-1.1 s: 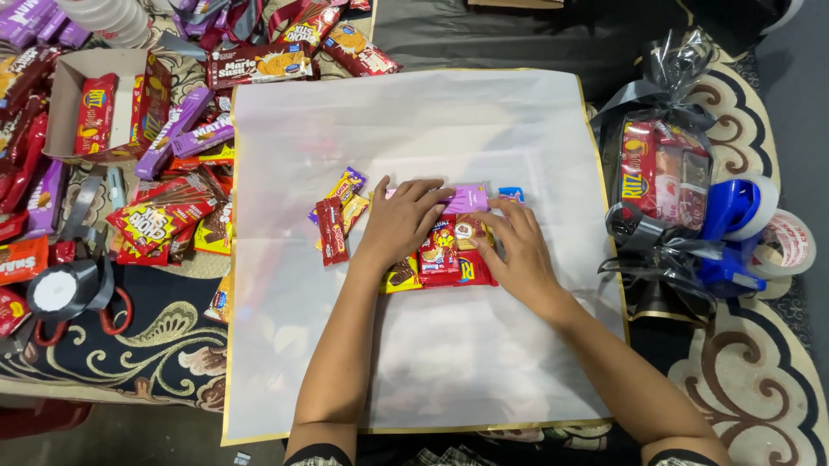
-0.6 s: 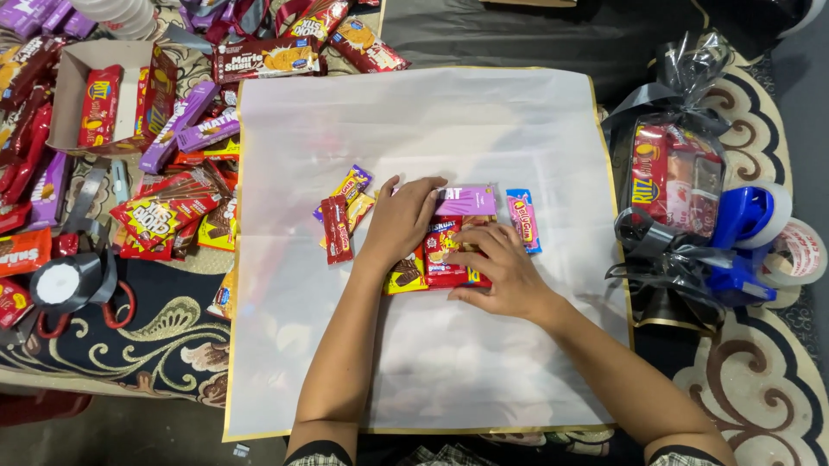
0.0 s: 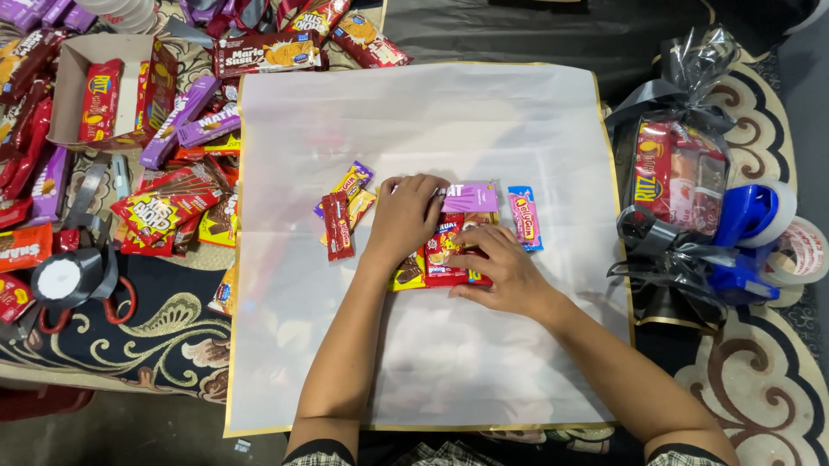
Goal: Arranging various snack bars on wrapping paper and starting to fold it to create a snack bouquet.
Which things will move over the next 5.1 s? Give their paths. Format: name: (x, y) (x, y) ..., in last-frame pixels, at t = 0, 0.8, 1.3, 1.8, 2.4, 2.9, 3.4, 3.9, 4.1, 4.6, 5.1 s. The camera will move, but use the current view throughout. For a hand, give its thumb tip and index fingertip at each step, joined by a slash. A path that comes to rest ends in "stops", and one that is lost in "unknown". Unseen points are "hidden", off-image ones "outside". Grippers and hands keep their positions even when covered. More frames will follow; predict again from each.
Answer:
blue and pink snack packet: (525, 217) (525, 217) (525, 217) (524, 219) (487, 245) (475, 246) (475, 247) (474, 246) (488, 240) (519, 228) (527, 219)
left hand: (441, 199)/(446, 189) (442, 201)/(446, 185) (442, 200)/(446, 186) (442, 201)/(446, 187) (441, 201)/(445, 187) (441, 201)/(445, 187) (441, 200)/(446, 186) (441, 201)/(446, 186) (440, 200)/(446, 186) (443, 193)/(448, 173) (356, 223)/(323, 216)
right hand: (450, 289)/(447, 262) (452, 278)/(447, 258) (452, 281)/(448, 263) (531, 207)/(535, 194) (490, 247)/(495, 235) (486, 245)/(484, 231) (488, 246)/(484, 235) (487, 247)/(484, 237) (503, 240)/(499, 228) (541, 215)/(546, 205) (523, 217)/(529, 213)

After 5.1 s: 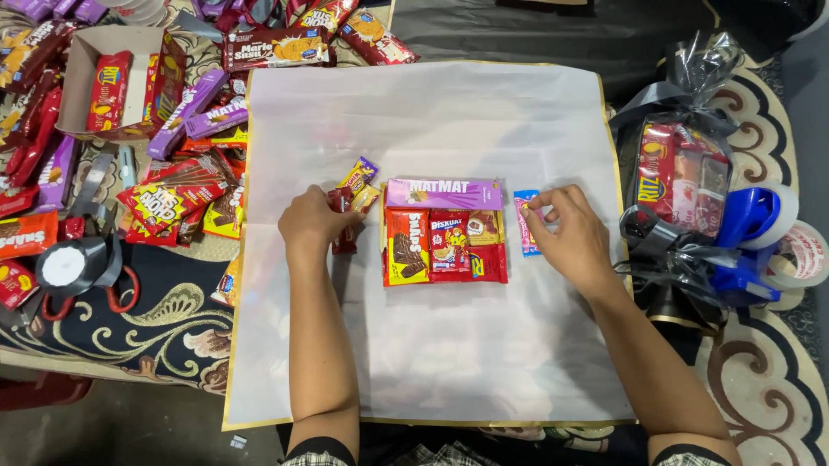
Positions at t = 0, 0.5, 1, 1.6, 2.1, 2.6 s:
small dark red snack packet: (342, 220) (421, 195) (488, 230) (483, 246) stops
left hand: (361, 218)/(328, 210) (419, 196)/(420, 183) (443, 181)/(450, 161) (461, 206)/(456, 179) (462, 207)/(457, 179) (393, 177)/(407, 148)
right hand: (528, 214)/(534, 210) (500, 233)/(501, 222) (496, 239)/(502, 216) (493, 253)/(501, 224) (487, 265)/(482, 237) (523, 222)/(527, 216)

